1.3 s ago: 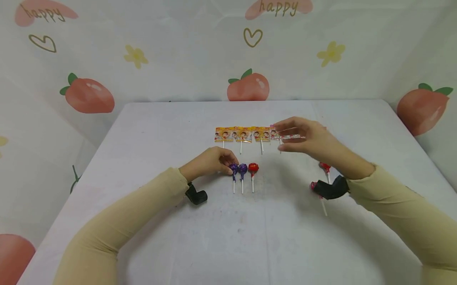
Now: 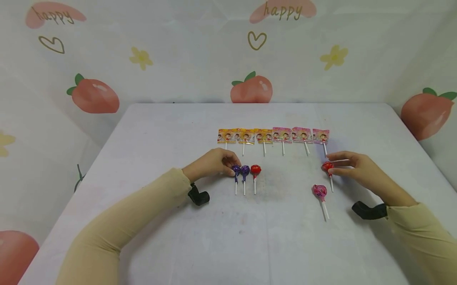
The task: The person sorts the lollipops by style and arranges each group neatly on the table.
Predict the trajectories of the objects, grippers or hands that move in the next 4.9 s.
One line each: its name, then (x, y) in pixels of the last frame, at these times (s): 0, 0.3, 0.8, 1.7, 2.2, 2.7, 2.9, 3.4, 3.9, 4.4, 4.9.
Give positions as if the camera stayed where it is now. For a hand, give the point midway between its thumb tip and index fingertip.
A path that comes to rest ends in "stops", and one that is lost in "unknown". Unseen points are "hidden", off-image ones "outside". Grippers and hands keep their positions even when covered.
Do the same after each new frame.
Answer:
red round lollipop: (329, 172) (329, 171) (329, 171) (313, 138) (277, 159) (267, 173) stops
right hand: (326, 163) (324, 166) (324, 166) (311, 133) (273, 156) (262, 169) (262, 170) (262, 171) (262, 170) (262, 170) (268, 159)

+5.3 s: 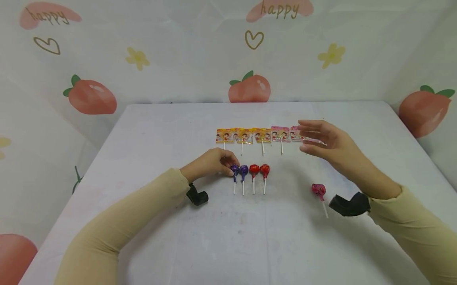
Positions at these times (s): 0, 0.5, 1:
right hand: (297, 136) (318, 161) (312, 186)

